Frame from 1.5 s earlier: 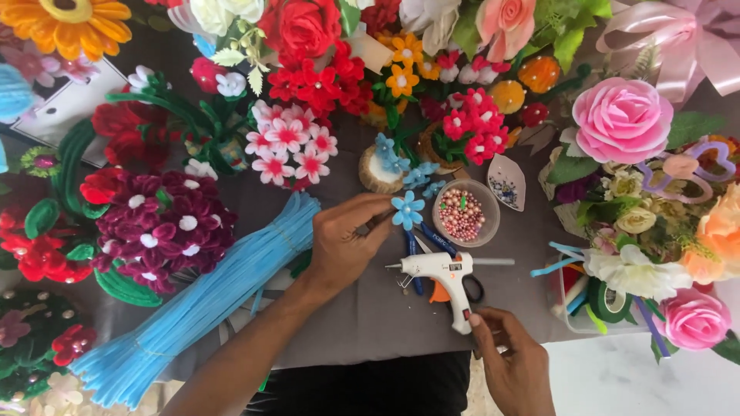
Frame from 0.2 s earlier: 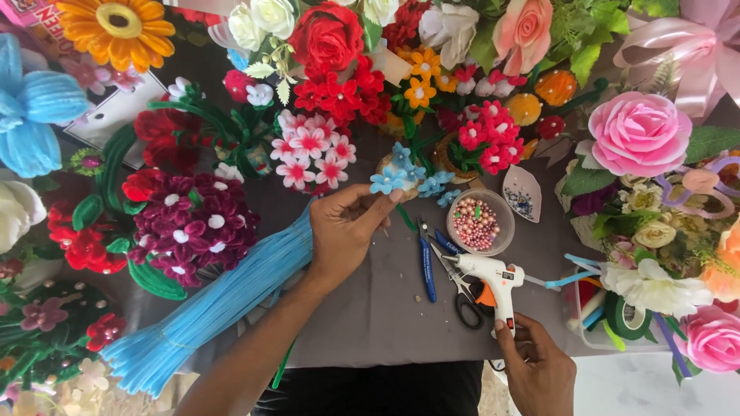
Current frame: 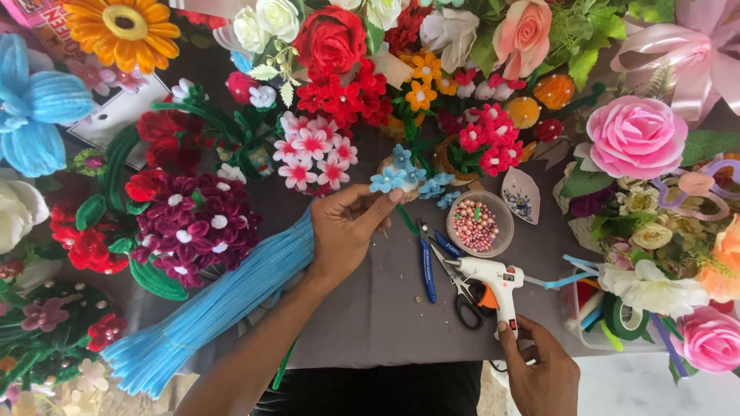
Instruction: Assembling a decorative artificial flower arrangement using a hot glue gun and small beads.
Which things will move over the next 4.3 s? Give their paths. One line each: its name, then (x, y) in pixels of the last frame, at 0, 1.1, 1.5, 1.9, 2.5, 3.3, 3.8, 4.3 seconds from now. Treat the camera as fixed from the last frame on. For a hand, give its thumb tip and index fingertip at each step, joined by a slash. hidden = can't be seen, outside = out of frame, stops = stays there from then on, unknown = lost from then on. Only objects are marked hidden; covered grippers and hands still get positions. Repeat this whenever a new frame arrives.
small blue pipe-cleaner flower: (387, 180) (394, 184) (393, 184) (399, 191) (409, 193) (424, 216) (421, 219) (425, 222)
left hand: (396, 196)/(392, 210) (400, 202)/(401, 215) (399, 203)/(400, 212) (405, 207)/(404, 221) (414, 211)/(412, 209) (411, 216)/(385, 163) (407, 209)/(387, 159) (412, 204)/(392, 158)
right hand: (504, 326)/(513, 322) (418, 250)/(428, 237) (417, 250)/(420, 250) (416, 251)/(416, 264) (421, 251)/(429, 240) (420, 251)/(424, 257) (412, 254)/(417, 251) (414, 268)/(417, 269)

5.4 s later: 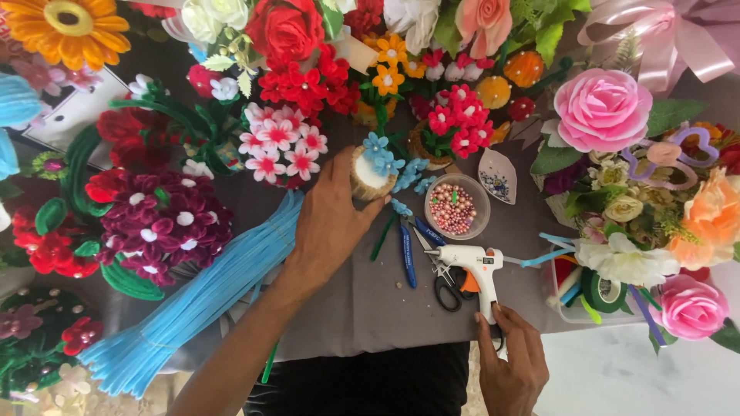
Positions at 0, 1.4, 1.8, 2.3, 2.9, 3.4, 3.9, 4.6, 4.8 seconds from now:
white hot glue gun: (478, 267) (425, 265) stops
small twine-wrapped pot with white foam: (372, 173) (358, 222) (353, 233) (355, 244) (356, 250) stops
small blue pipe-cleaner flower: (376, 147) (352, 206) (361, 176) (357, 188) stops
small blue pipe-cleaner flower with green stem: (388, 163) (367, 219) (373, 187) (372, 184) (382, 177) (384, 198) (389, 191) (361, 175) (346, 168)
left hand: (384, 201)/(357, 148) (374, 249)/(351, 195) (371, 262)/(341, 204) (366, 276)/(342, 216) (373, 274)/(344, 214) (391, 219)/(390, 178) (390, 199)/(393, 187) (377, 193)/(376, 186) (369, 191)/(367, 191)
right hand: (479, 317)/(496, 310) (370, 221)/(360, 190) (377, 194)/(373, 161) (383, 186)/(372, 136) (399, 176)/(390, 162) (410, 191)/(395, 184) (421, 193)/(402, 185) (414, 183)/(397, 180) (382, 223)/(379, 207)

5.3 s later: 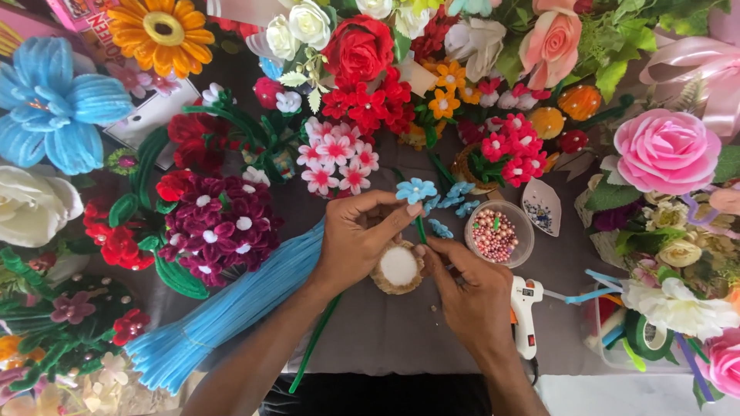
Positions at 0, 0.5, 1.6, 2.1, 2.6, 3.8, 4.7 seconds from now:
small twine-wrapped pot with white foam: (398, 267) (398, 267) (398, 267) (398, 270) (414, 262) (403, 253) (402, 254)
small blue pipe-cleaner flower with green stem: (416, 191) (414, 189) (439, 211) (481, 244) (483, 244) (429, 232) (427, 233)
left hand: (415, 210)/(416, 211) (413, 208)/(415, 207) (429, 245)/(432, 225) (397, 308)/(400, 243) (416, 298)/(421, 233) (409, 285)/(409, 225) (408, 284)/(409, 223)
right hand: (426, 254)/(426, 238) (422, 250)/(423, 232) (437, 257)/(431, 253) (455, 274)/(462, 276) (446, 267)/(450, 267) (420, 251)/(419, 249) (418, 254)/(417, 251)

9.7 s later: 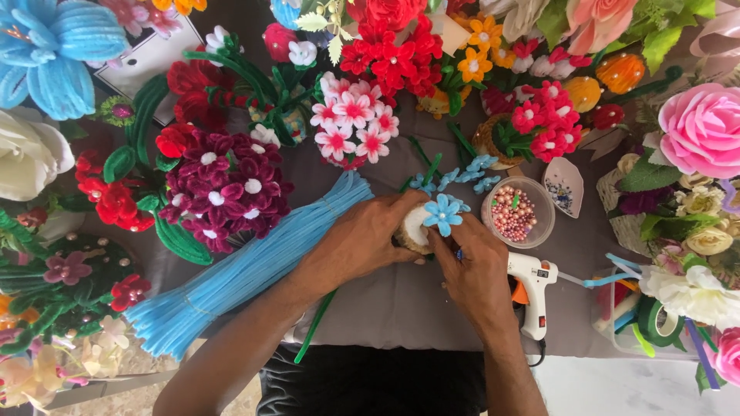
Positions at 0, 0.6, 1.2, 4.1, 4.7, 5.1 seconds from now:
small twine-wrapped pot with white foam: (417, 228) (419, 228) (418, 228) (429, 212) stops
small blue pipe-cleaner flower with green stem: (443, 214) (443, 216) (442, 217) (452, 165) (467, 184) (473, 182)
left hand: (423, 260)/(430, 198) (423, 261)/(431, 197) (423, 261)/(430, 198) (439, 251)/(430, 176) (440, 255)/(435, 178) (440, 256)/(437, 180)

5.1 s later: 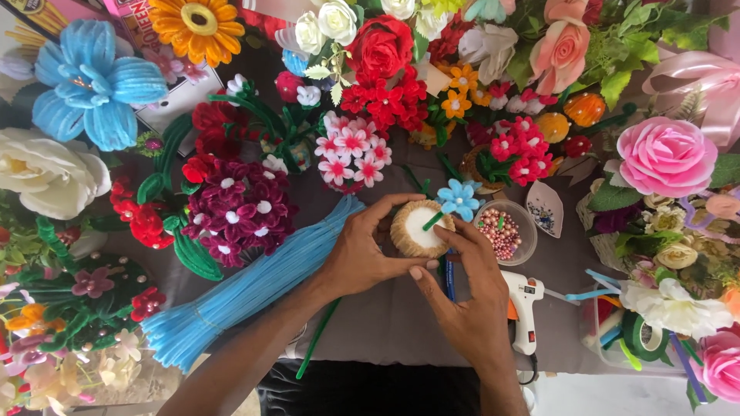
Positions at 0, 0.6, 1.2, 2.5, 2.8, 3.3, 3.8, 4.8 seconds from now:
small blue pipe-cleaner flower with green stem: (459, 200) (454, 200) (448, 197) (441, 191) (456, 205) (453, 204) (462, 210) (462, 220)
right hand: (418, 268)/(437, 229) (419, 262)/(443, 222) (417, 258)/(437, 218) (414, 264)/(448, 210) (423, 263)/(454, 214) (423, 262)/(458, 218) (423, 257)/(450, 212) (427, 267)/(452, 220)

